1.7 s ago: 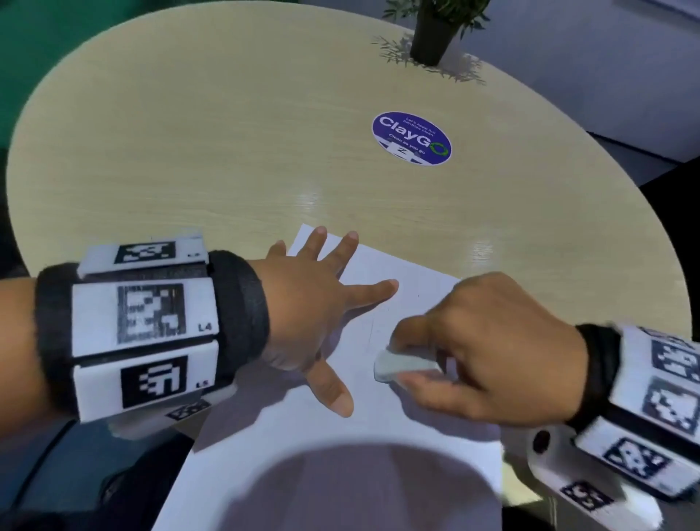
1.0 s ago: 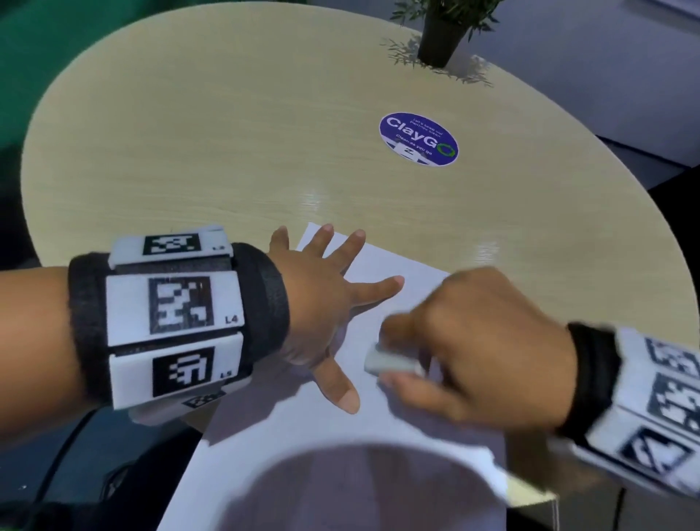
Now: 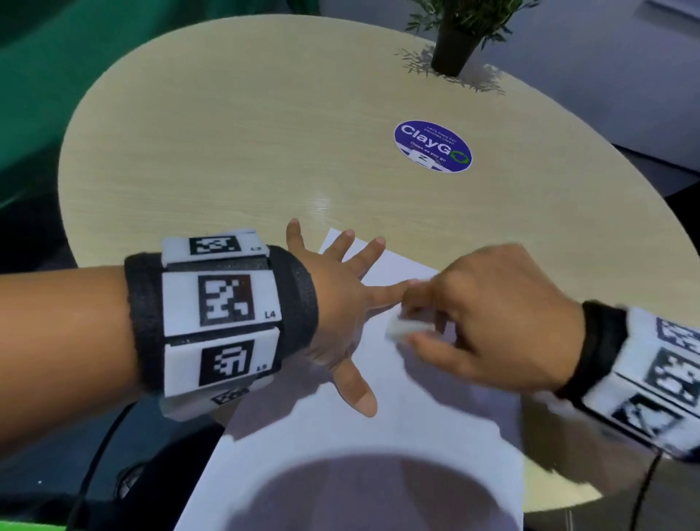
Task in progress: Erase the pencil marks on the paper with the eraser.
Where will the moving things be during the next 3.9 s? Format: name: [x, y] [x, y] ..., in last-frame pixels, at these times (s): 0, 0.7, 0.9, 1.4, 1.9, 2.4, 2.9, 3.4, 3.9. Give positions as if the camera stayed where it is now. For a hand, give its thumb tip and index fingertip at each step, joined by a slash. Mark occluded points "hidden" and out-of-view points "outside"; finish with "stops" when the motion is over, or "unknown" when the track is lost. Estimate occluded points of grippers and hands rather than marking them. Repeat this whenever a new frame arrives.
white eraser: [412, 328] [430, 310] [424, 322] [428, 317] [431, 313] [405, 303] [400, 308] [395, 303] [394, 310]
left hand: [368, 404]/[413, 281] [350, 395]/[400, 273] [342, 395]/[401, 278] [344, 394]/[400, 279] [338, 389]/[387, 268] [332, 384]/[387, 267] [332, 381]/[378, 256] stops
right hand: [407, 336]/[423, 333] [424, 311]/[440, 314] [412, 334]/[443, 337] [418, 331]/[438, 328] [428, 319]/[441, 324] [388, 315]/[416, 322] [386, 321]/[408, 322] [380, 312]/[400, 314] [376, 321]/[403, 324]

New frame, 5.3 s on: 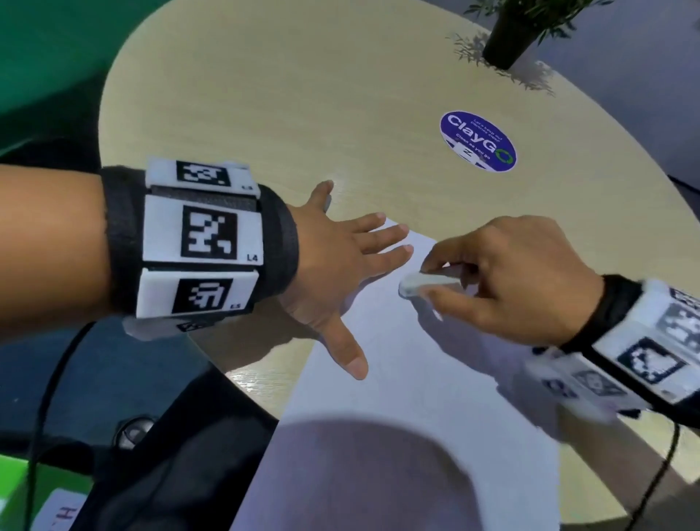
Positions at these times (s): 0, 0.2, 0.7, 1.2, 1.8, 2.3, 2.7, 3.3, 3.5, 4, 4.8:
white eraser: [430, 285] [420, 301] [411, 308] [404, 317] [414, 279] [407, 276] [383, 325] [413, 313] [531, 296] [504, 455] [404, 339]
white sheet of paper: [427, 369] [427, 369] [427, 369] [427, 369] [427, 369] [427, 369] [427, 369] [427, 369] [427, 369] [449, 368] [448, 353]
left hand: [394, 356]/[414, 242] [378, 381]/[411, 243] [374, 358]/[402, 238] [448, 289]/[391, 205] [364, 385]/[408, 241] [344, 337]/[416, 230] [359, 376]/[410, 233] [369, 390]/[413, 236] [392, 366]/[425, 227] [364, 392]/[403, 246] [354, 374]/[397, 251]
right hand: [410, 292]/[434, 299] [406, 310]/[422, 312] [395, 311]/[422, 316] [390, 318]/[411, 319] [395, 292]/[416, 295] [390, 285]/[404, 284] [379, 321]/[401, 324] [397, 314]/[415, 319] [526, 301]/[516, 301] [516, 468]/[476, 434] [391, 334]/[410, 323]

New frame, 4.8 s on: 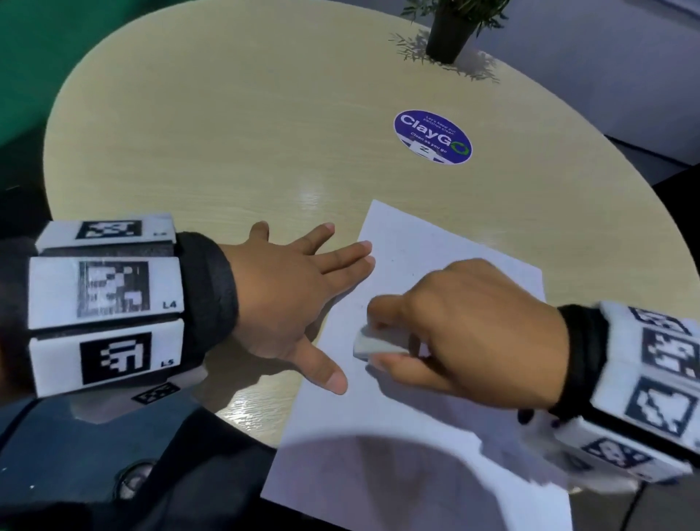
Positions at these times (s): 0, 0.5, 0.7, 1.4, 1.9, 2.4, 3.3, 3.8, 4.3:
white eraser: [384, 344] [368, 345] [377, 317] [396, 293] [400, 294] [393, 330] [405, 314] [392, 337] [396, 355]
left hand: [341, 386]/[368, 257] [339, 387]/[367, 258] [337, 387]/[366, 258] [338, 392]/[367, 258] [338, 390]/[368, 257] [353, 401]/[368, 258] [397, 387]/[390, 244] [414, 276]/[377, 215] [382, 383]/[394, 249]
right hand: [370, 341]/[389, 326] [362, 347]/[384, 335] [364, 326]/[384, 317] [370, 301]/[393, 298] [380, 305]/[398, 303] [380, 335]/[395, 331] [397, 325]/[421, 325] [383, 337]/[412, 336] [395, 340]/[422, 343]

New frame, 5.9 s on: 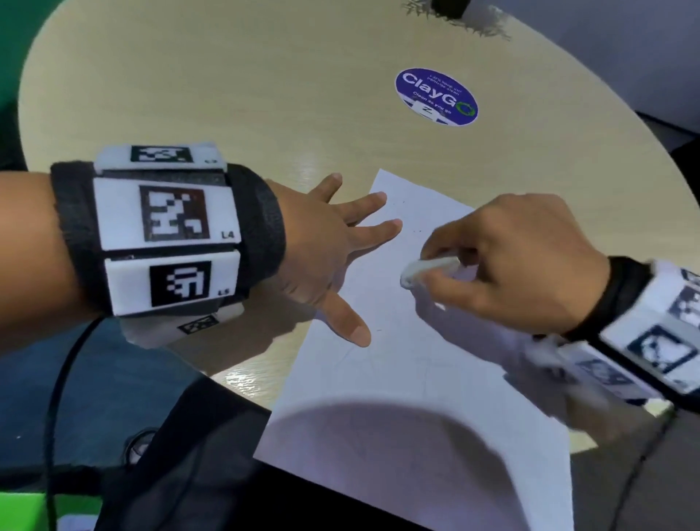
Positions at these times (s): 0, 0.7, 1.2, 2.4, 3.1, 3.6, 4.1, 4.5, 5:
white eraser: [430, 269] [420, 310] [420, 342] [509, 303] [436, 355] [434, 350] [439, 358] [472, 289] [474, 305]
white sheet of paper: [431, 322] [431, 322] [431, 322] [415, 344] [409, 343] stops
left hand: [368, 331]/[402, 219] [408, 361]/[410, 251] [462, 270]/[416, 227] [407, 368]/[458, 234] [435, 353]/[435, 269] [397, 385]/[446, 264] [448, 395]/[440, 263] [388, 371]/[443, 256] [428, 388]/[434, 259]
right hand: [416, 285]/[434, 289] [416, 314]/[442, 309] [417, 338]/[441, 335] [493, 312]/[493, 283] [428, 358]/[449, 357] [422, 353]/[451, 354] [429, 364]/[453, 365] [452, 303]/[473, 310] [451, 323]/[473, 327]

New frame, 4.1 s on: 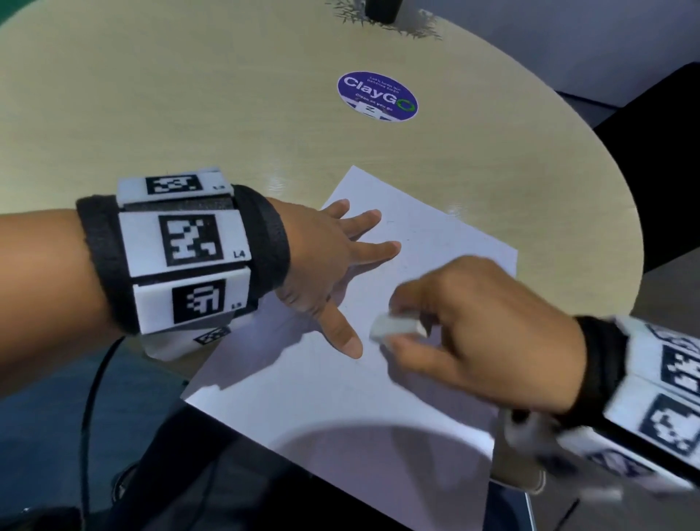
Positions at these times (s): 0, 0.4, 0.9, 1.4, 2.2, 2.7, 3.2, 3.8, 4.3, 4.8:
white eraser: [398, 327] [420, 262] [423, 277] [423, 286] [433, 294] [437, 302] [443, 281] [491, 324] [478, 299] [465, 303]
white sheet of paper: [372, 316] [372, 316] [372, 316] [372, 316] [372, 316] [372, 316] [372, 316] [356, 333] [367, 316] [367, 316]
left hand: [402, 353]/[395, 247] [357, 349]/[397, 240] [392, 356]/[390, 243] [373, 360]/[417, 249] [392, 372]/[418, 249] [379, 355]/[413, 240] [385, 374]/[405, 251] [412, 394]/[459, 273] [405, 380]/[444, 254] [442, 377]/[440, 257]
right hand: [388, 333]/[413, 333] [402, 277]/[425, 282] [404, 294]/[427, 297] [409, 294]/[434, 300] [421, 307]/[441, 310] [427, 312]/[453, 320] [425, 287]/[445, 295] [501, 296]/[475, 301] [461, 298]/[466, 294] [454, 313]/[451, 316]

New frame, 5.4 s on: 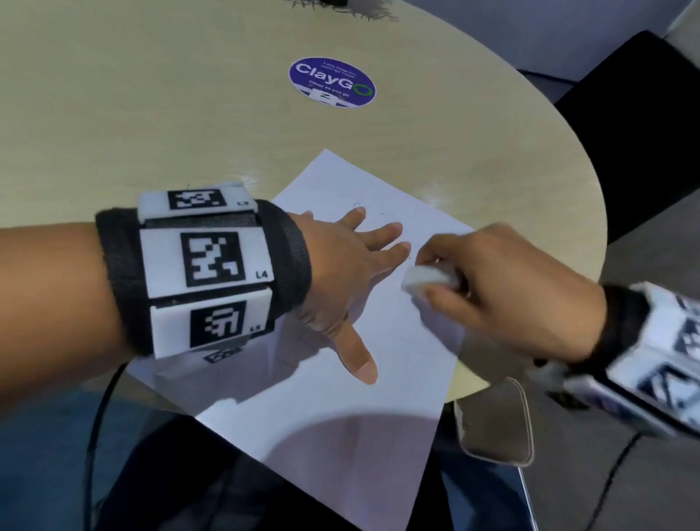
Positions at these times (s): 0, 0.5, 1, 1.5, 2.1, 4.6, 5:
white eraser: [431, 278] [432, 272] [438, 277] [438, 297] [438, 334] [467, 317] [461, 346]
left hand: [436, 337]/[408, 250] [397, 263]/[392, 269] [407, 279]/[394, 270] [389, 383]/[427, 270] [429, 382]/[419, 245] [413, 266]/[410, 260] [452, 351]/[432, 253]
right hand: [415, 293]/[423, 292] [409, 292]/[413, 292] [415, 300]/[423, 303] [427, 318]/[432, 317] [427, 347]/[438, 346] [454, 336]/[461, 341] [448, 363]/[458, 361]

